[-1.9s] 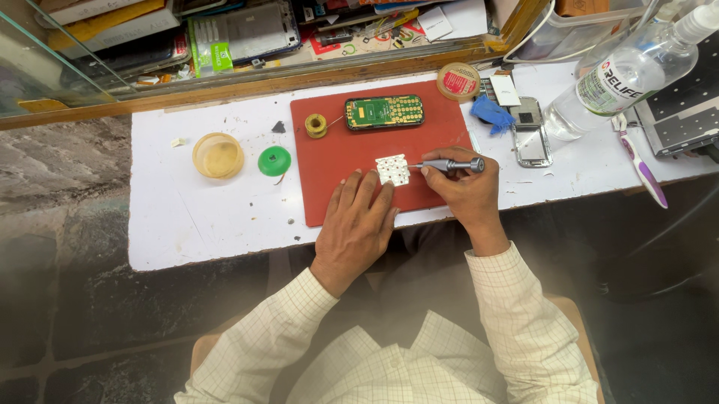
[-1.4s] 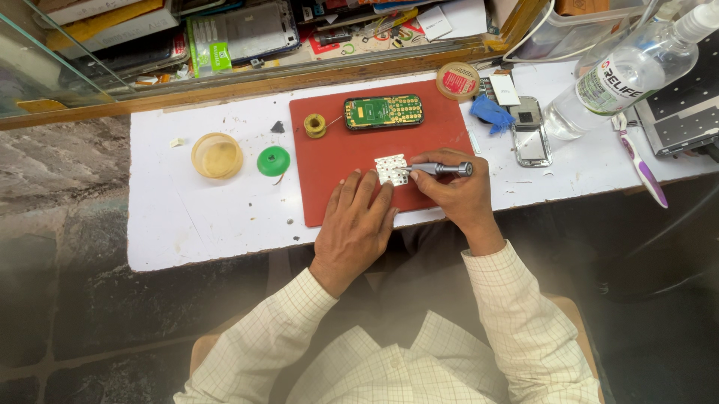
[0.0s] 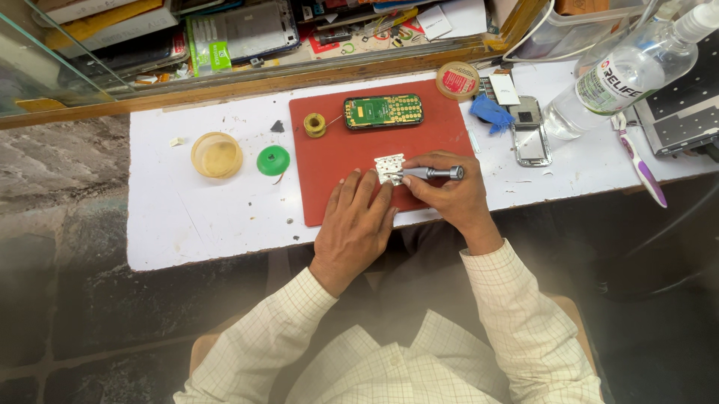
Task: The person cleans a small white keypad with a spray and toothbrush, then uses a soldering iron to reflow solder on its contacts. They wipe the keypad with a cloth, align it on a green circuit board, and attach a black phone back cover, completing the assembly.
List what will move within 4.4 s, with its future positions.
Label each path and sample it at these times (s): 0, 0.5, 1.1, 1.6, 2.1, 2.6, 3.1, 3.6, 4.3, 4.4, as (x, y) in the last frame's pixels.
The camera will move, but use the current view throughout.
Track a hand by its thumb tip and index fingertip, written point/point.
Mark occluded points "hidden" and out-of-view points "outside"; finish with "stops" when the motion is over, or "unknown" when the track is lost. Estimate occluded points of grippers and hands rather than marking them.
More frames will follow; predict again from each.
gray pen-shaped precision tool: (430, 173) (432, 173) (440, 171) (442, 171) (442, 173) (453, 167) (450, 170) (448, 170) (432, 176) (432, 176)
left hand: (394, 210)/(385, 180) (394, 210)/(386, 180) (394, 209)/(387, 180) (392, 209)/(385, 187) (373, 176)/(363, 178) (378, 174)/(372, 161) stops
right hand: (407, 180)/(406, 165) (407, 180)/(406, 165) (416, 177)/(416, 164) (416, 178)/(416, 164) (416, 177)/(414, 165) (425, 173)/(426, 159) (425, 174)/(426, 161) (419, 178)/(420, 163) (408, 184)/(407, 168) (408, 183)/(408, 168)

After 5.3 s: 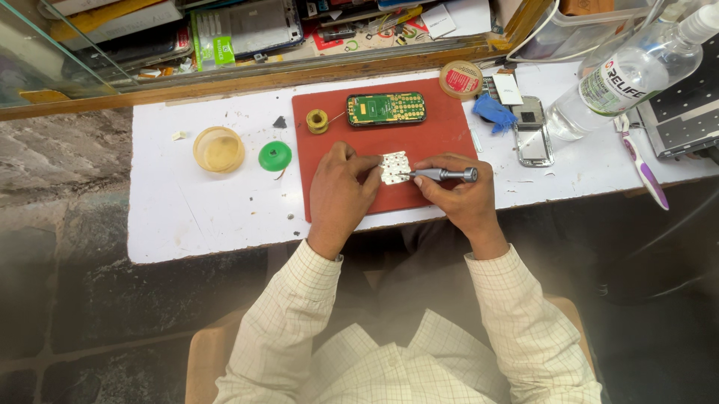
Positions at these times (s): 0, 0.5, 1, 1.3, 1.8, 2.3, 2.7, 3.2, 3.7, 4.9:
gray pen-shaped precision tool: (443, 174) (445, 173) (443, 172) (454, 171) (451, 172) (454, 173) (434, 182) (435, 181) (445, 178) (458, 173)

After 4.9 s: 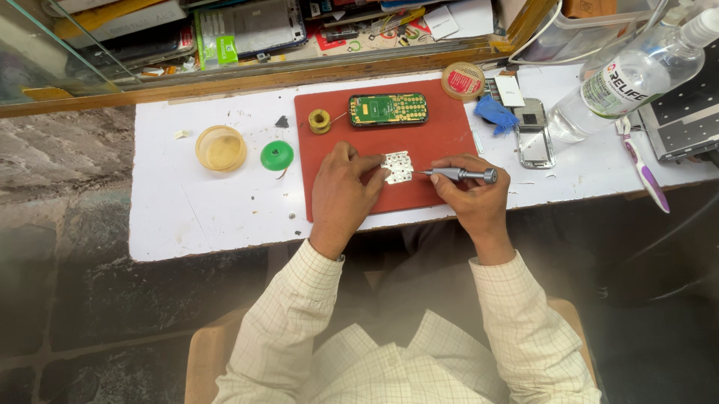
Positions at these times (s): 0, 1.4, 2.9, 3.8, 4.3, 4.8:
gray pen-shaped precision tool: (461, 174) (437, 186) (458, 183) (599, 166) (621, 147) (621, 147)
right hand: (432, 178)/(432, 165) (414, 192)/(414, 176) (432, 185)/(435, 174) (588, 174)/(607, 158) (604, 151)/(610, 144) (499, 116)/(505, 110)

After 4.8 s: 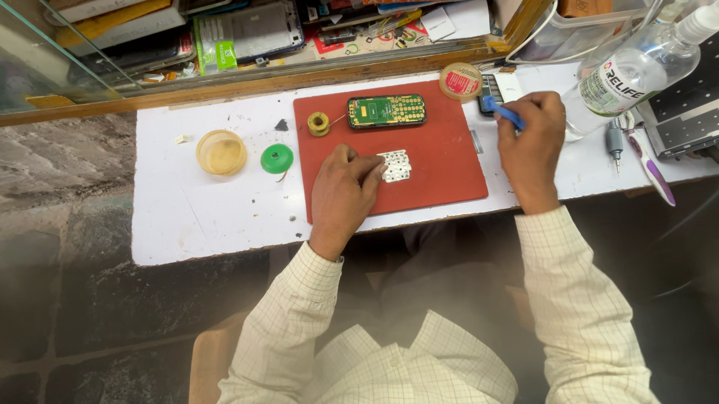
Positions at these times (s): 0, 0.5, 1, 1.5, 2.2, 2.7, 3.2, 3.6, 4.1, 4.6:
blue cloth: (504, 112) (442, 176) (434, 197) (432, 195) (382, 162) (404, 163) (394, 154) (381, 166) (382, 174) (389, 182)
left hand: (383, 167)/(378, 159) (407, 183)/(400, 157) (406, 206)/(407, 202) (386, 208)/(387, 197) (379, 183)/(379, 170) (382, 186)/(381, 167) (381, 186)/(382, 168) (366, 170)/(374, 155) (365, 166)/(381, 156) (366, 168)/(381, 158)
right hand: (497, 115)/(503, 109) (436, 180)/(439, 166) (437, 209)/(453, 217) (435, 197)/(428, 182) (400, 158)/(385, 157) (420, 156)/(405, 155) (410, 155)/(398, 150) (398, 169)/(384, 163) (397, 177)/(385, 171) (402, 188)/(390, 183)

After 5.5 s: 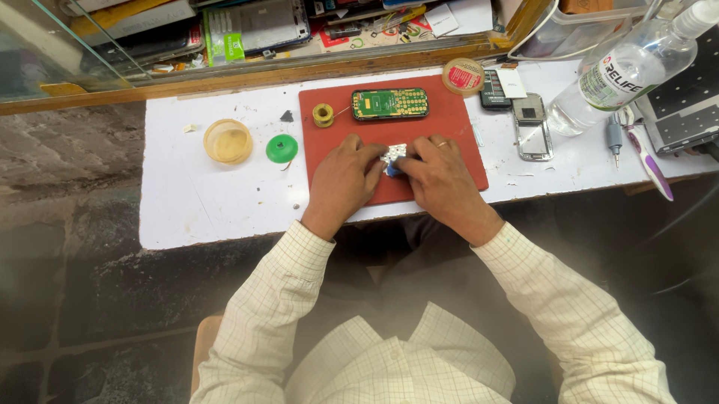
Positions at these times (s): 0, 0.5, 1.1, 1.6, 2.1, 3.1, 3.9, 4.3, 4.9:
small white keypad sheet: (394, 157) (394, 157) (394, 157) (393, 161) (388, 165) (469, 146) (466, 103) (467, 110) (469, 118)
blue cloth: (392, 169) (411, 149) (416, 192) (688, 108) (638, 123) (638, 123) (638, 123) hidden hidden
phone body with green circuit board: (390, 103) (390, 103) (390, 103) (390, 103) (390, 103) (390, 102) (425, 126) (606, 222) (440, 136)
left hand: (382, 163)/(382, 151) (384, 165)/(383, 152) (383, 165)/(383, 153) (392, 176)/(381, 152) (384, 172)/(377, 154) (400, 124)/(391, 81) (440, 131)/(431, 106) (615, 220)/(623, 203) (431, 114)/(453, 122)
right hand: (410, 170)/(397, 168) (426, 157)/(411, 149) (435, 191)/(422, 183) (678, 112)/(699, 102) (642, 118)/(655, 107) (484, 156)/(478, 142) (485, 114)/(489, 97) unknown

